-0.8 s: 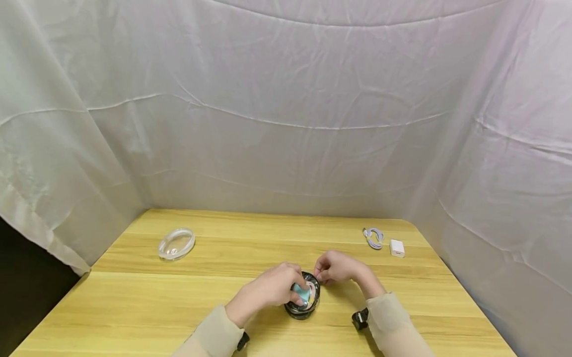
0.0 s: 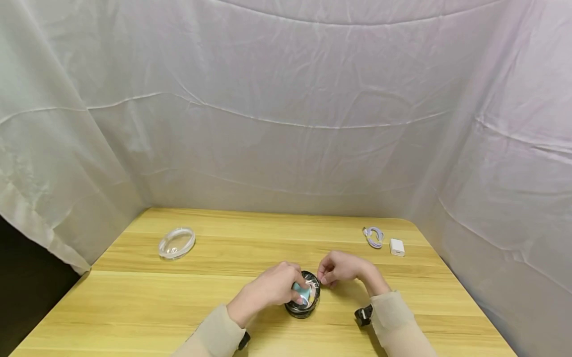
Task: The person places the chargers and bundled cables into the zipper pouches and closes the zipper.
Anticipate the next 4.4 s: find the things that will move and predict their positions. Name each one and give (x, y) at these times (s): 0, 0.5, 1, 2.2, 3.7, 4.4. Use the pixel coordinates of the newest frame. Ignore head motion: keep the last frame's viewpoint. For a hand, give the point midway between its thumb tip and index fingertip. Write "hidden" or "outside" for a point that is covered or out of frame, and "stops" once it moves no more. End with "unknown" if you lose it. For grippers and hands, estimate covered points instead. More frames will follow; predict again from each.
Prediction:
black-rimmed clear zipper pouch containing a teal charger: (302, 295) (302, 295) (302, 295) (303, 295) (291, 276) (285, 248)
left hand: (307, 298) (307, 298) (306, 298) (307, 298) (291, 278) (286, 249)
right hand: (324, 283) (326, 287) (326, 290) (324, 290) (301, 272) (295, 244)

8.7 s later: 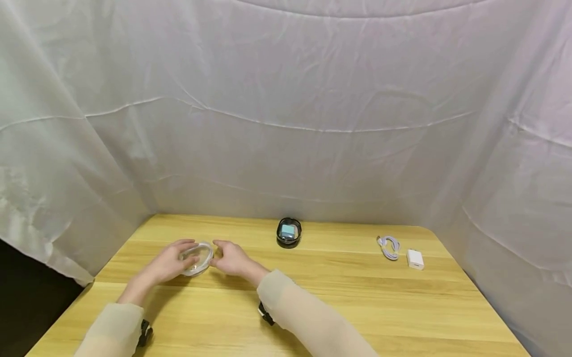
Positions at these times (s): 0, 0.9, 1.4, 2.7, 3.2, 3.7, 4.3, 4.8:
white-rimmed clear zipper pouch: (197, 259) (223, 269) (256, 274) (297, 294) stops
left hand: (201, 251) (226, 264) (256, 271) (299, 301) (301, 302) (303, 305) (302, 303) (303, 296)
right hand: (212, 251) (233, 261) (265, 269) (308, 289) (309, 288) (318, 269) (353, 242) (375, 237)

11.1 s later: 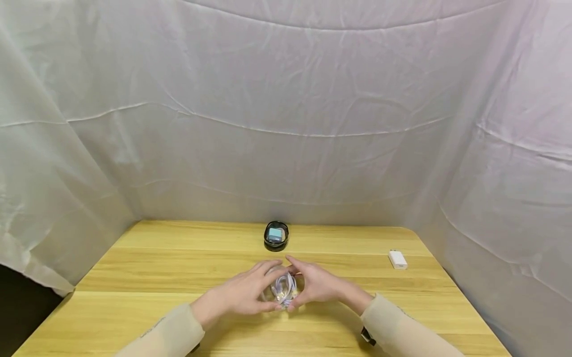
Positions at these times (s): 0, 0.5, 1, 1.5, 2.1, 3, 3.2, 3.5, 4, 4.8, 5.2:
left hand: (288, 287) (288, 289) (288, 286) (287, 284) (285, 281) (282, 279) stops
right hand: (288, 280) (287, 278) (285, 280) (288, 291) (291, 293) (291, 296) (291, 296) (288, 292) (291, 295) (289, 305) (288, 305)

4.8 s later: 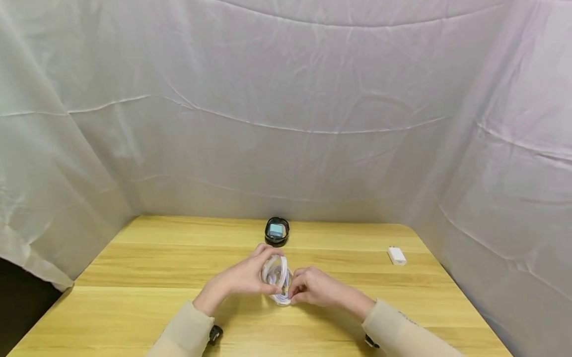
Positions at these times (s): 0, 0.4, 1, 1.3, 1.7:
right hand: (292, 300) (291, 300) (294, 295) (305, 275) (338, 249)

